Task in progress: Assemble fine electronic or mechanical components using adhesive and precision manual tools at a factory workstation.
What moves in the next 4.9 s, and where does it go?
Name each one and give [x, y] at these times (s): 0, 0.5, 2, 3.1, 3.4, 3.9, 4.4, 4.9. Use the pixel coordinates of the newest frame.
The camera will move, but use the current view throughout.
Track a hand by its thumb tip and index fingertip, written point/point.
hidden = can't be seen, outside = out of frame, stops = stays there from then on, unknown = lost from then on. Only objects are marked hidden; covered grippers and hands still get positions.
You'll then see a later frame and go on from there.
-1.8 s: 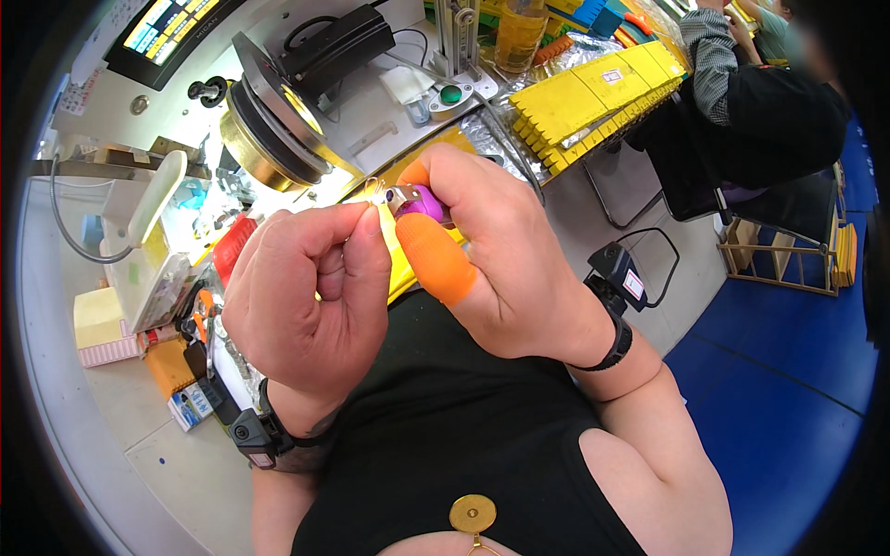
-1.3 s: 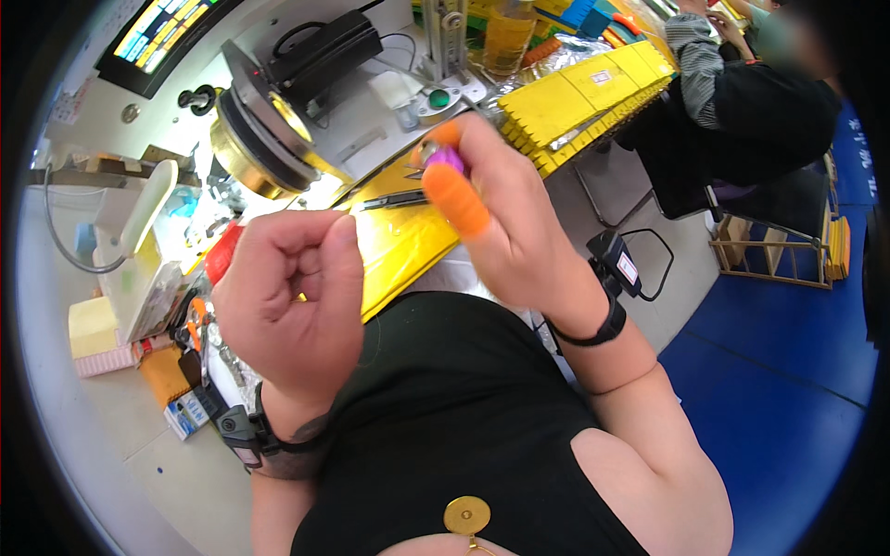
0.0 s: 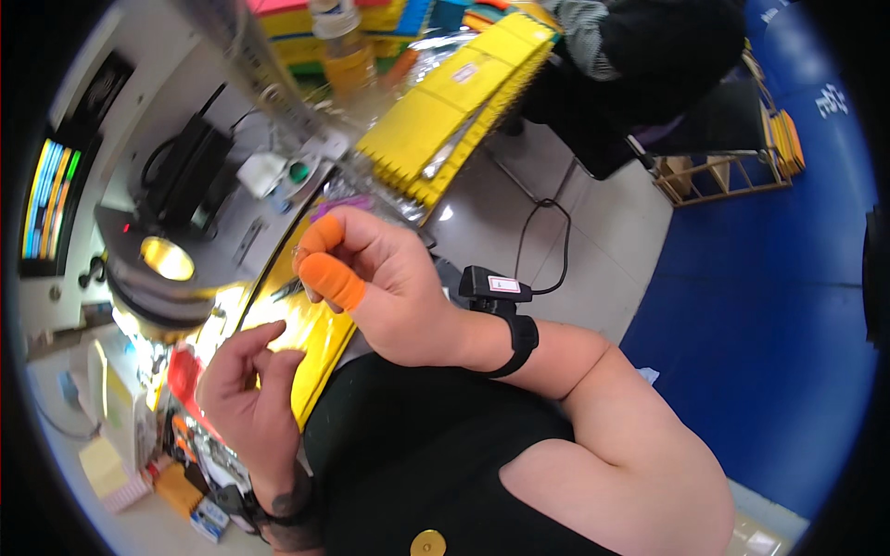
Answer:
yellow notched foam board: [452, 90] [452, 90] [486, 87] [487, 84] [486, 84] [484, 60] [498, 44] [485, 35]
long flat plastic packet: hidden hidden hidden hidden hidden hidden [438, 170] [466, 147]
left hand: [290, 349]/[278, 331] [445, 234]/[415, 166] [456, 173]/[465, 125] [460, 172]/[468, 122] [461, 172]/[467, 124] [448, 161]/[441, 105] [444, 155]/[442, 94] [443, 129]/[439, 75]
right hand: [307, 276]/[303, 263] [791, 137]/[794, 134] [560, 56]/[566, 59] [552, 70]/[558, 72] [551, 77]/[554, 74] [564, 103]/[572, 97] [474, 133]/[455, 102] [497, 140]/[478, 129]

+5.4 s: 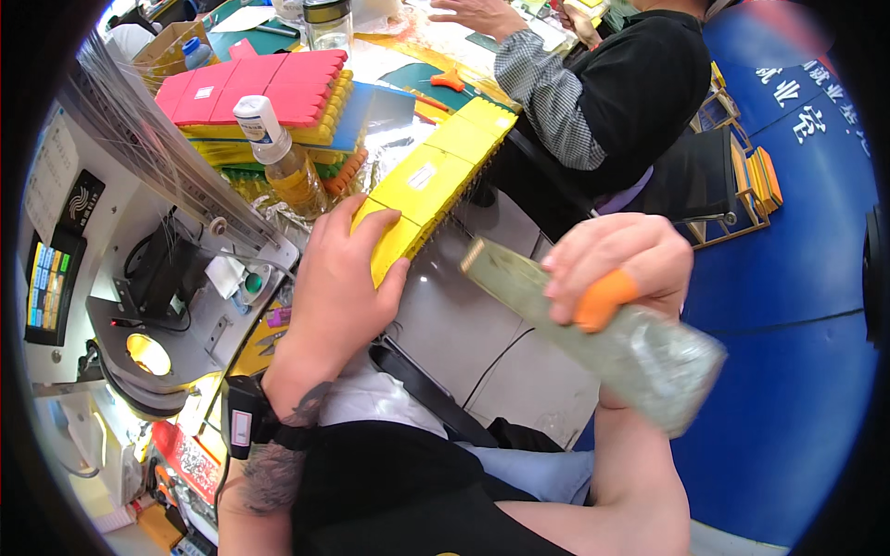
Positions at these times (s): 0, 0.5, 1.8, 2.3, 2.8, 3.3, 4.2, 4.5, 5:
yellow notched foam board: [428, 170] [420, 198] [389, 260] [360, 236] stops
long flat plastic packet: [598, 334] [559, 172] [399, 218] [397, 252] [398, 230] stops
yellow clamp lever: hidden hidden hidden hidden [146, 449] [146, 449] [146, 449] [146, 449] [167, 443]
left hand: [398, 263]/[391, 218] [379, 314]/[358, 252] [370, 315]/[333, 286] [389, 330]/[350, 296] [189, 503]/[182, 498] [179, 488]/[173, 489] [127, 453]/[130, 453] [126, 431]/[127, 422] [162, 438]/[163, 430]
right hand: [621, 347]/[591, 323] [575, 179]/[548, 155] [420, 217]/[400, 194] [431, 233]/[404, 203] [212, 509]/[196, 491] [146, 424]/[144, 421] [208, 516]/[197, 498] [240, 469]/[234, 460] [248, 459]/[243, 453]

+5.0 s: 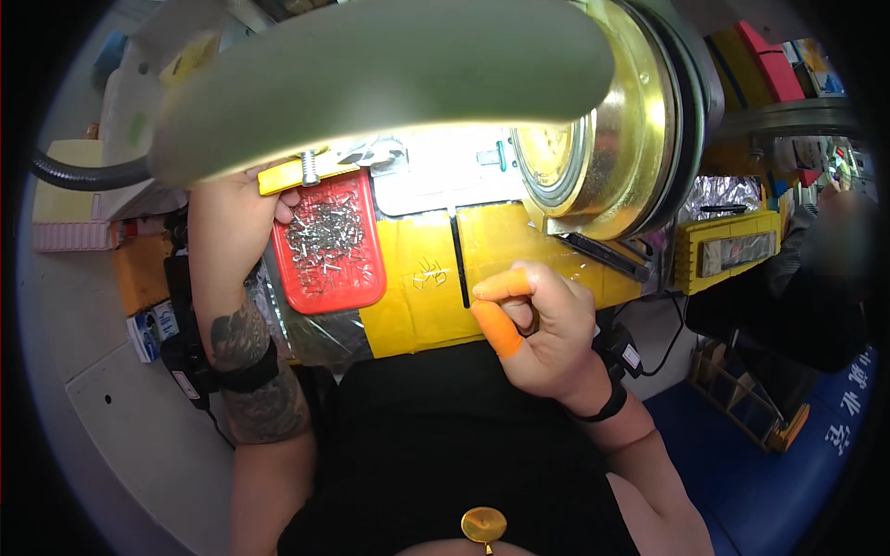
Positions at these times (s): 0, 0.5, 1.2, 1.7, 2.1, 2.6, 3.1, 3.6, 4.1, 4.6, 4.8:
small metal fishing hook: hidden hidden hidden [433, 275] [437, 281] [408, 284] hidden hidden hidden hidden hidden
yellow clamp lever: [295, 174] [296, 168] [353, 171] stops
left hand: [288, 162]/[293, 149] [268, 184]/[268, 152] [354, 284]/[344, 277] [419, 287]/[414, 282] [405, 292]/[404, 289] [401, 281]/[389, 289] [395, 151]/[387, 140] [364, 146]/[374, 118] [299, 202]/[324, 150] [319, 193]/[327, 131] [358, 186]/[336, 130]
right hand: [483, 307]/[491, 298] [502, 283]/[510, 279] [495, 299]/[501, 289] [495, 287]/[502, 282] [468, 296]/[473, 287] [401, 283]/[411, 285] [419, 149]/[413, 147] [426, 150]/[429, 132] [417, 129]/[420, 117] [382, 167]/[400, 104] [404, 161]/[417, 106]

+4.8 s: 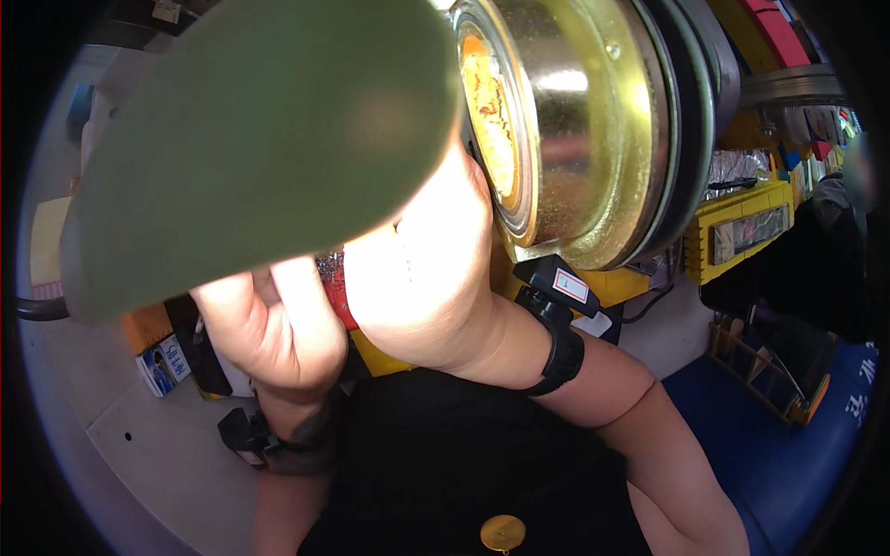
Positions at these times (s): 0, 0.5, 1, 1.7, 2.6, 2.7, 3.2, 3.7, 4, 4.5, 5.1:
left hand: [299, 226]/[266, 173] [309, 213]/[209, 105] [192, 221]/[257, 66] [210, 178]/[304, 84] [653, 361]/[711, 311] [698, 343]/[750, 291] [638, 333]/[632, 335] [510, 330]/[495, 343] [550, 349]/[547, 355] [513, 331]/[506, 338] [442, 266]/[389, 257]
right hand: [331, 198]/[329, 136] [370, 166]/[350, 148] [451, 386]/[469, 356] [829, 169]/[822, 168] [811, 308]/[815, 300] [784, 330]/[793, 320] [798, 413]/[805, 336] [753, 279]/[747, 279] [597, 438]/[631, 387] [597, 338]/[608, 325] [592, 108]/[582, 100]

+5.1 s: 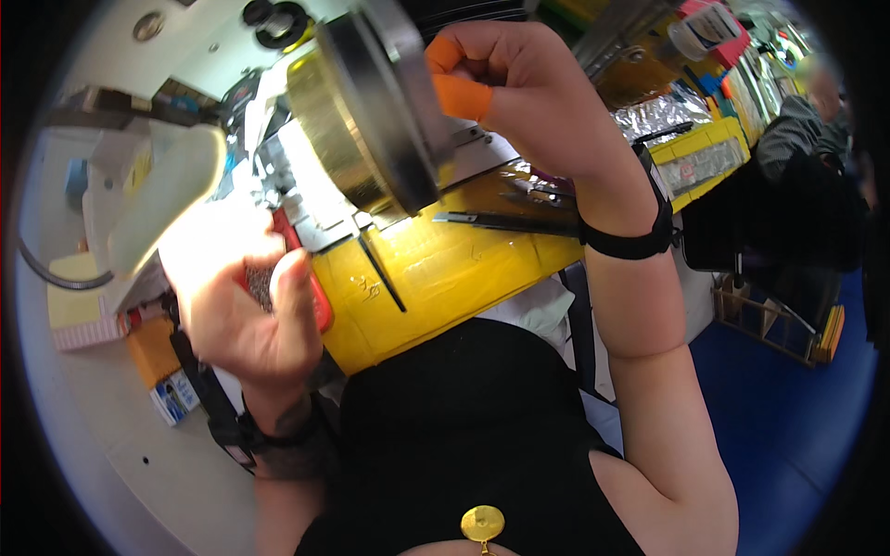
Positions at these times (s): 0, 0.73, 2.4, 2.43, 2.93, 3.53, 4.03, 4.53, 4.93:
left hand: [309, 249]/[273, 249] [299, 173]/[294, 154] [216, 246]/[219, 215] [217, 245]/[219, 214] [224, 240]/[241, 236] [224, 187]/[232, 155] [219, 212]/[221, 205] [305, 322]/[270, 293] [207, 172]/[205, 141]
right hand: [433, 93]/[428, 90] [409, 108]/[391, 111] [642, 60]/[643, 60] [639, 61]/[641, 63] [782, 213]/[774, 172] [365, 373]/[366, 321] [283, 271]/[284, 262] [281, 214]/[274, 216] [307, 225]/[297, 211]

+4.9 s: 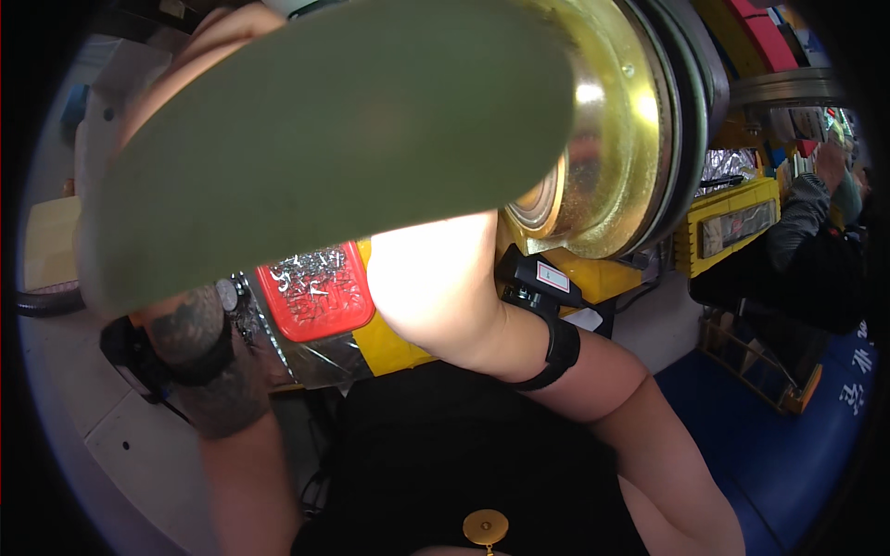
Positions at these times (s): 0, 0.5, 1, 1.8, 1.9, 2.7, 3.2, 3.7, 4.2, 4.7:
metal sliding plate with black handle: hidden hidden hidden [410, 157] [409, 156] [424, 166] [408, 187] [410, 197] [409, 174] [404, 148]
left hand: [264, 104]/[270, 59] [356, 117]/[333, 107] [345, 256]/[317, 263] [366, 260]/[365, 262] [359, 255]/[356, 256] [362, 254]/[360, 251] [360, 255]/[364, 260] [355, 259]/[354, 262] [358, 254]/[354, 257] [337, 249]/[338, 250]
right hand: [381, 205]/[373, 184] [360, 176]/[359, 127] [392, 183]/[374, 147] [460, 281]/[436, 256] [457, 288]/[439, 266] [465, 244]/[444, 221] [489, 333]/[470, 332] [467, 333]/[433, 312] [454, 284]/[444, 263] [651, 230]/[665, 182]

